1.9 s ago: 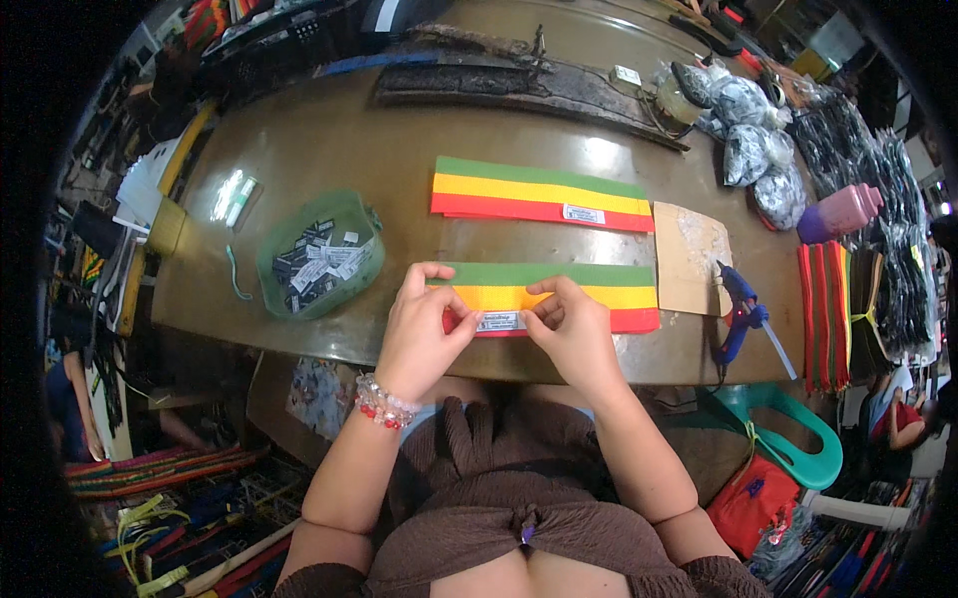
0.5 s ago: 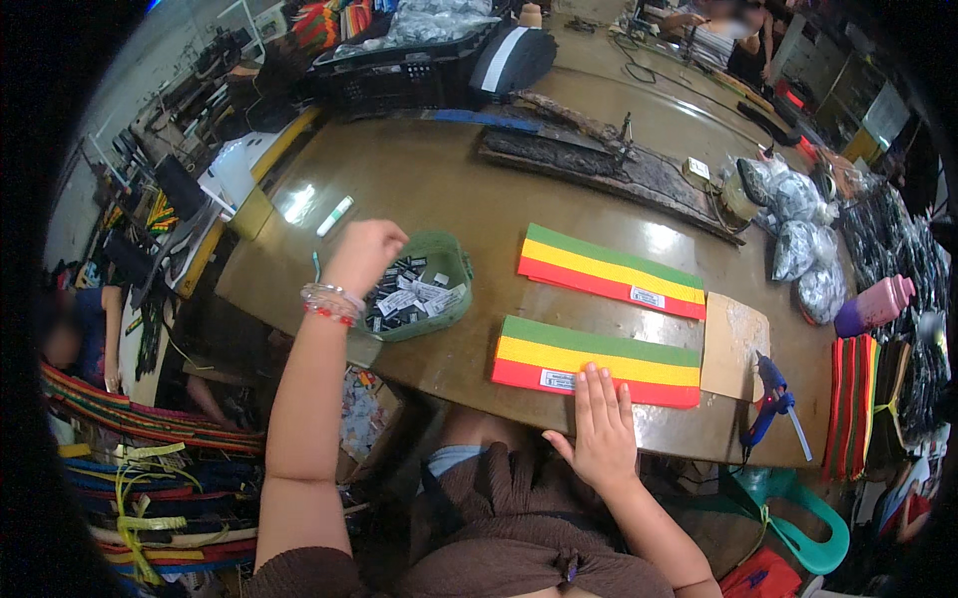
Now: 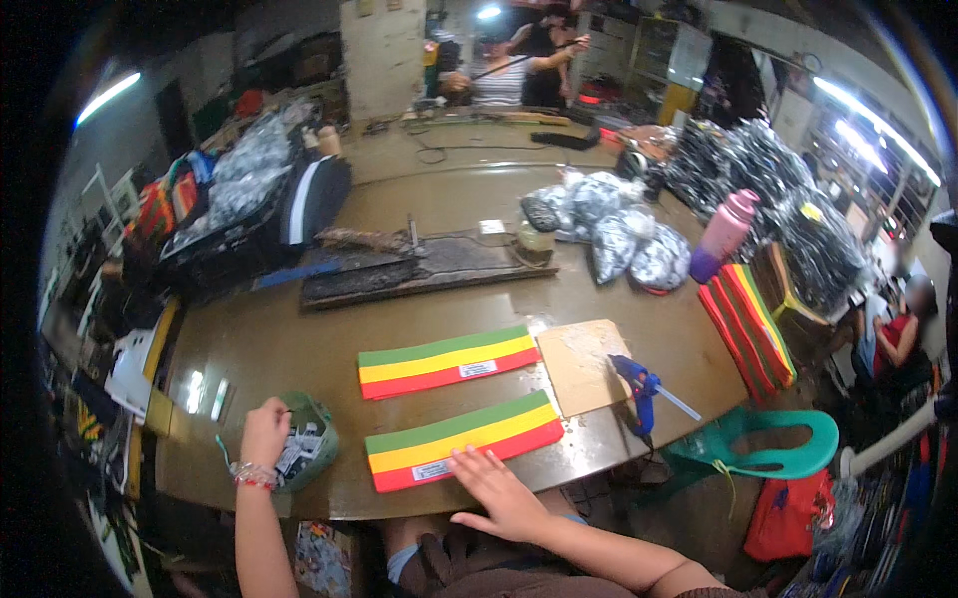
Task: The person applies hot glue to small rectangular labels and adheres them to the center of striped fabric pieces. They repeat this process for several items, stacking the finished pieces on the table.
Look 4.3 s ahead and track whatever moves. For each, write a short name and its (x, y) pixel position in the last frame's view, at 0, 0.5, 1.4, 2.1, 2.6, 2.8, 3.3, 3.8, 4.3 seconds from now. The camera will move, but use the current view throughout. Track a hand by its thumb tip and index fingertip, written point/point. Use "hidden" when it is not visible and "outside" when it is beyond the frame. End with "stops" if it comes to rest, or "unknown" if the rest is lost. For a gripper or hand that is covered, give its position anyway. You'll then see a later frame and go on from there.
blue hot glue gun: (638, 380) (644, 363) (558, 448) (640, 383) stops
small black label: hidden (364, 401) (479, 425) (531, 469) (525, 462) (525, 462) (525, 462) (507, 442) (507, 448)
left hand: (285, 416)/(281, 414) (355, 409)/(359, 401) (469, 427)/(472, 422) (516, 466)/(521, 469) (462, 435)/(462, 427) (459, 444)/(455, 432) (518, 476)/(514, 469) (491, 443)/(493, 445) (499, 455)/(492, 463)
right hand: (456, 511)/(461, 458) (636, 377)/(648, 367) (568, 463)/(585, 445) (554, 469)/(549, 461) (559, 444)/(565, 440) (578, 440)/(580, 437) (566, 446)/(571, 441) (559, 466)/(564, 457) (516, 467)/(519, 458)

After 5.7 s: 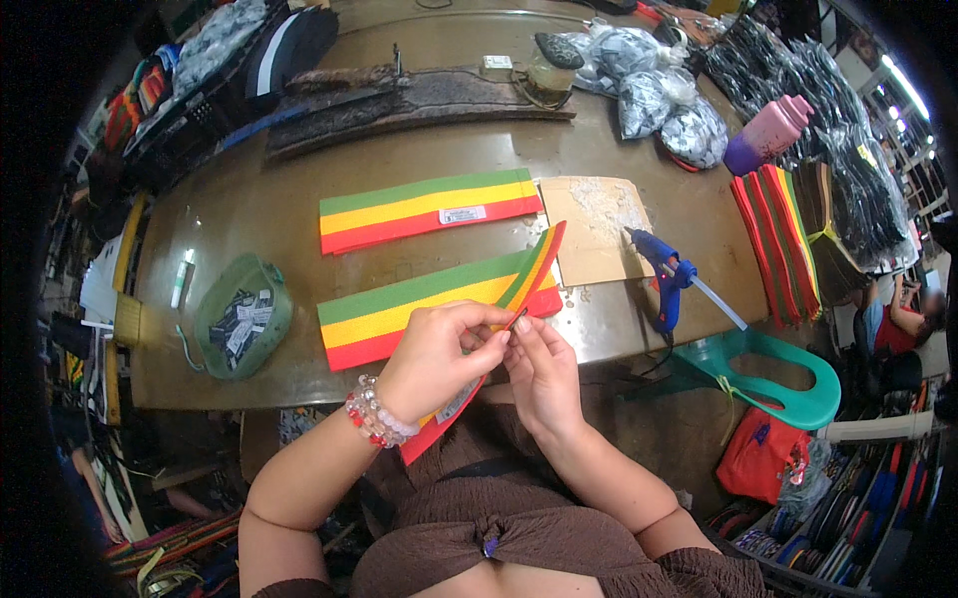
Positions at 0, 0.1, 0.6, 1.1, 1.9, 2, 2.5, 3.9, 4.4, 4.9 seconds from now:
blue hot glue gun: (665, 263) (665, 263) (665, 251) (530, 312) (665, 214) (671, 254) (659, 263) stops
green, yellow and red fabric strip: (500, 320) (499, 322) (418, 188) (419, 199) stops
white printed label: (455, 404) (450, 406) (408, 310) (377, 223) stops
white printed label: hidden hidden hidden hidden hidden hidden (341, 272) (482, 323) stops
left hand: (501, 340)/(501, 325) (502, 333)/(498, 328) (449, 201)/(439, 191) (441, 310)/(436, 277) (341, 282)/(343, 260) (259, 305)/(261, 287) (323, 288)/(326, 278) (399, 353)/(408, 333) (228, 307)/(234, 299) (209, 290)/(212, 288)
right hand: (526, 323)/(513, 317) (520, 323)/(511, 320) (650, 269)/(671, 260) (528, 338)/(554, 305) (646, 240)/(656, 229) (663, 263)/(667, 256) (571, 327)/(570, 316) (477, 384)/(485, 308) (481, 378)/(488, 306) (578, 346)/(612, 323)

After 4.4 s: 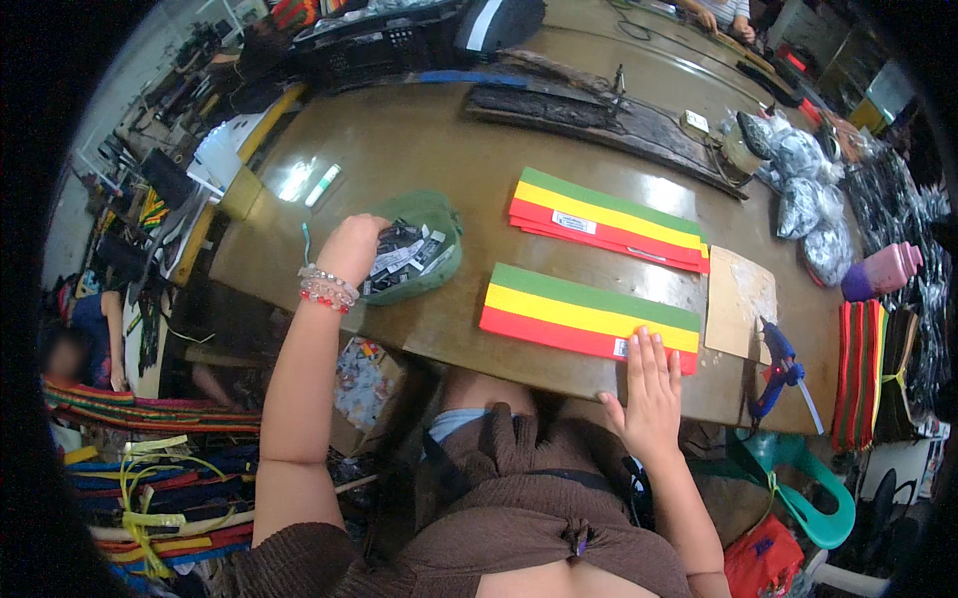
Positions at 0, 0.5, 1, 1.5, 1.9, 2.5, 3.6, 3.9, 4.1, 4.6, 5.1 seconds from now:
blue hot glue gun: (781, 354) (781, 354) (796, 317) (713, 367) (786, 353) (779, 355) stops
green, yellow and red fabric strip: (593, 317) (593, 317) (593, 317) (593, 317) (593, 317) (593, 317) (621, 338) (622, 338) (622, 337) (606, 333) (623, 221)
white printed label: (629, 350) (629, 350) (629, 350) (629, 350) (629, 350) (629, 350) (662, 310) (661, 310) (660, 308) (660, 276) (659, 248)
small black label: hidden (371, 199) (647, 328) (646, 318) (643, 325) (651, 395) (604, 382) (602, 380) (596, 383) hidden hidden
left hand: (375, 230)/(382, 225) (375, 205)/(376, 205) (641, 325)/(643, 323) (636, 316)/(639, 312) (635, 322)/(636, 323) (637, 387)/(641, 390) (580, 397)/(599, 369) (578, 400)/(593, 371) (585, 399)/(593, 376) (533, 337)/(554, 320) (514, 270)/(528, 243)
right hand: (602, 396)/(638, 337) (695, 400)/(728, 392) (781, 332)/(797, 332) (690, 381)/(720, 387) (766, 351)/(774, 351) (659, 404)/(669, 394) (611, 387)/(599, 385) (604, 385)/(592, 380) (603, 381)/(590, 377) (632, 339)/(633, 294) (745, 383)/(766, 385)

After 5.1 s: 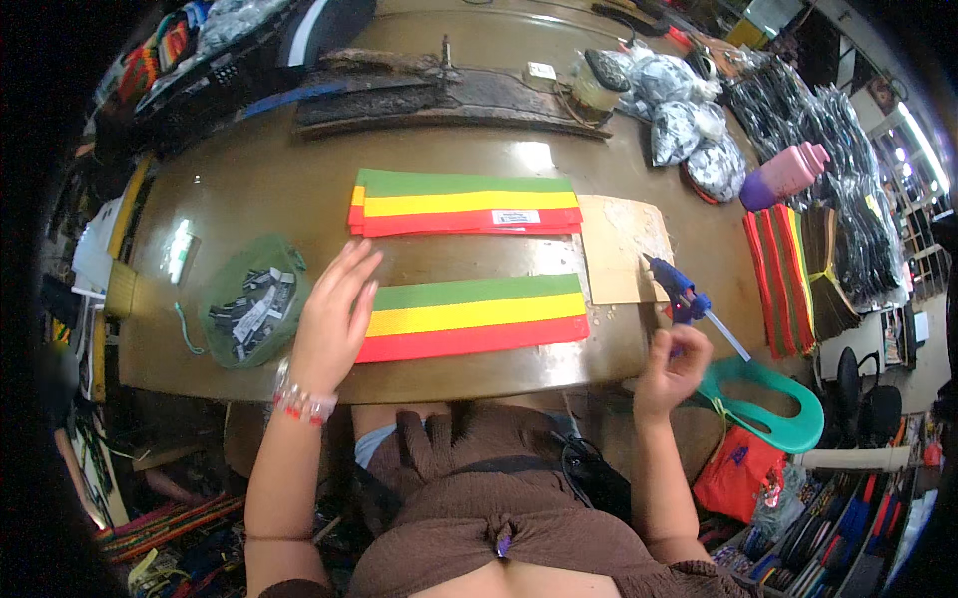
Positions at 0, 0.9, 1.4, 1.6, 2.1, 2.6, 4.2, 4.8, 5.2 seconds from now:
blue hot glue gun: (678, 292) (470, 333) (522, 283) (712, 260) (690, 289) stops
white printed label: hidden hidden hidden hidden (316, 321) (431, 335) (426, 346) stops
left hand: (365, 290)/(372, 257) (380, 315)/(390, 284) (361, 309)/(365, 283) (249, 305)/(247, 292) (304, 320)/(305, 316) (405, 330)/(399, 329) (255, 291)/(251, 280) (239, 283)/(233, 278) (234, 293)/(235, 280)
right hand: (651, 330)/(676, 326) (471, 359)/(497, 328) (537, 318)/(561, 291) (700, 262)/(701, 266) (611, 351)/(614, 349) (449, 326)/(455, 317) (438, 409)/(447, 342) (426, 401)/(439, 336) (423, 402)/(437, 337)

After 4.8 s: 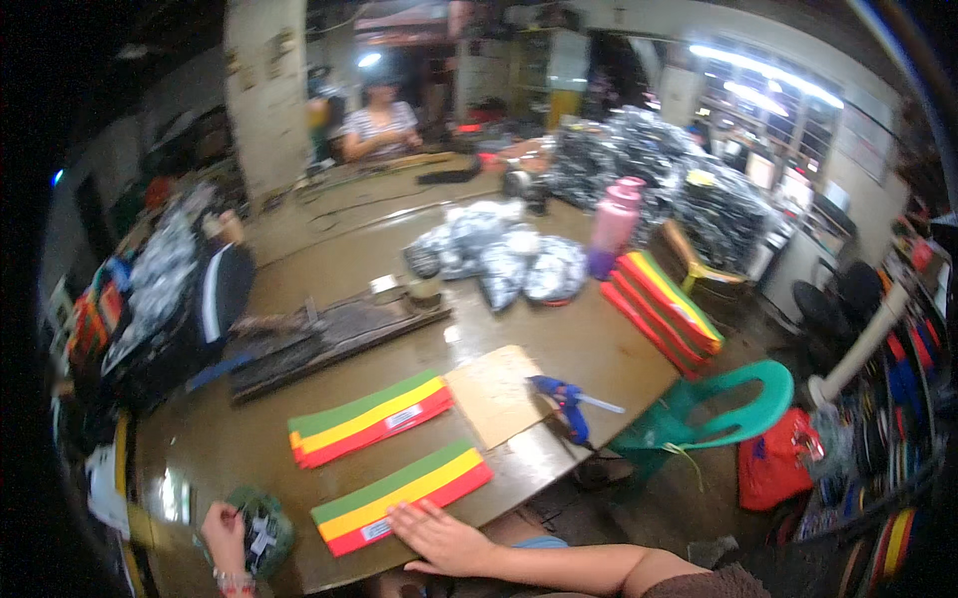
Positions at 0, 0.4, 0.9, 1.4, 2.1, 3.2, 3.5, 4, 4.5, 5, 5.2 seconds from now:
blue hot glue gun: (561, 395) (561, 395) (561, 395) (554, 361) (473, 496) (558, 392) stops
green, yellow and red fabric strip: (403, 495) (403, 495) (403, 495) (403, 495) (403, 495) (403, 495) (403, 495) (406, 492) (437, 503) (429, 507) (320, 356)
small black label: hidden hidden hidden (338, 487) (412, 490) (478, 553) (472, 555) (472, 503) (452, 496) hidden hidden
left hand: (238, 519)/(232, 515) (237, 525)/(234, 516) (226, 533)/(209, 509) (335, 495)/(332, 490) (399, 491)/(406, 482) (468, 550)/(475, 546) (463, 548)/(469, 538) (426, 512)/(430, 496) (441, 517)/(445, 493) (421, 481)/(417, 481) (312, 372)/(308, 376)
right hand: (407, 566)/(391, 518) (404, 568)/(390, 520) (527, 482)/(543, 471) (552, 376)/(563, 369) (471, 513)/(494, 495) (479, 558)/(473, 547) (478, 564)/(477, 556) (474, 507)/(470, 507) (460, 498)/(456, 497) (460, 498)/(461, 495) (482, 482)/(486, 479)

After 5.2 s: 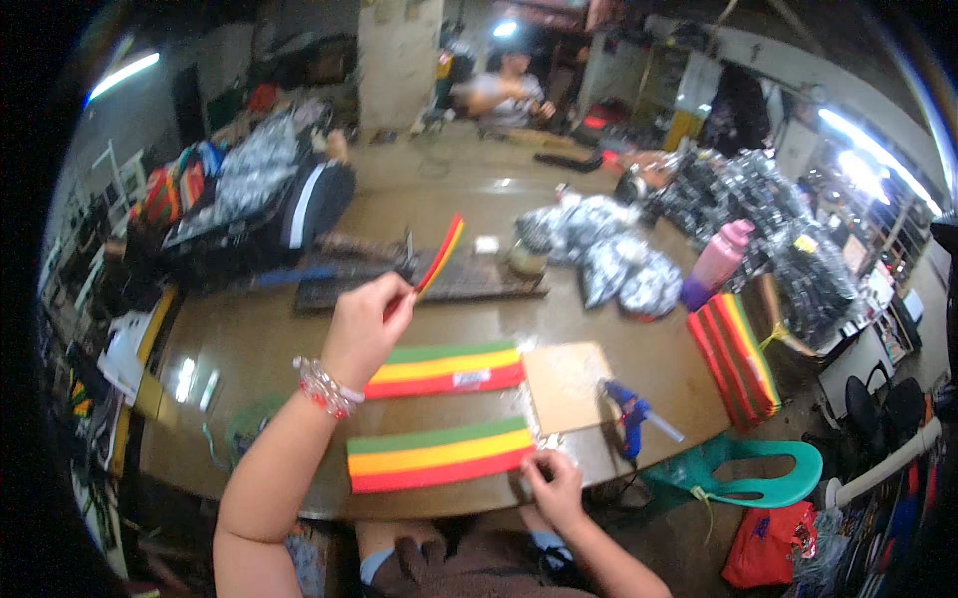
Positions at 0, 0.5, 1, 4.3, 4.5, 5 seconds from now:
blue hot glue gun: (627, 405) (627, 405) (627, 405) (625, 401) (637, 380) (632, 384)
green, yellow and red fabric strip: (415, 293) (431, 360) stops
left hand: (402, 305)/(395, 308) outside/(623, 591) unknown
right hand: (523, 464)/(528, 463) outside unknown

